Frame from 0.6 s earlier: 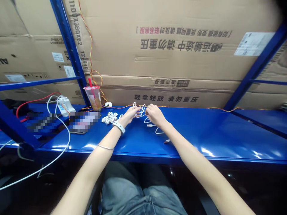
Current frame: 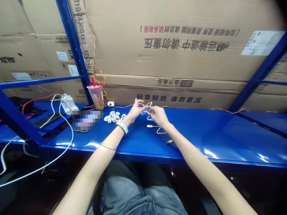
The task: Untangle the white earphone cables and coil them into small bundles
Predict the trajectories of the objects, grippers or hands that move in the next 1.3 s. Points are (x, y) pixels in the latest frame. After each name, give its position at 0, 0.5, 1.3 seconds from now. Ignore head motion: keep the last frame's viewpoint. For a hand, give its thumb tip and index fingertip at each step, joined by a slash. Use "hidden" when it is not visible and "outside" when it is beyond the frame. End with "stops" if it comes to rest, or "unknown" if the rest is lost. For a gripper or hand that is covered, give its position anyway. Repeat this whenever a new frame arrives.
left hand: (148, 106)/(144, 102) (152, 116)/(149, 113) (128, 91)/(130, 98)

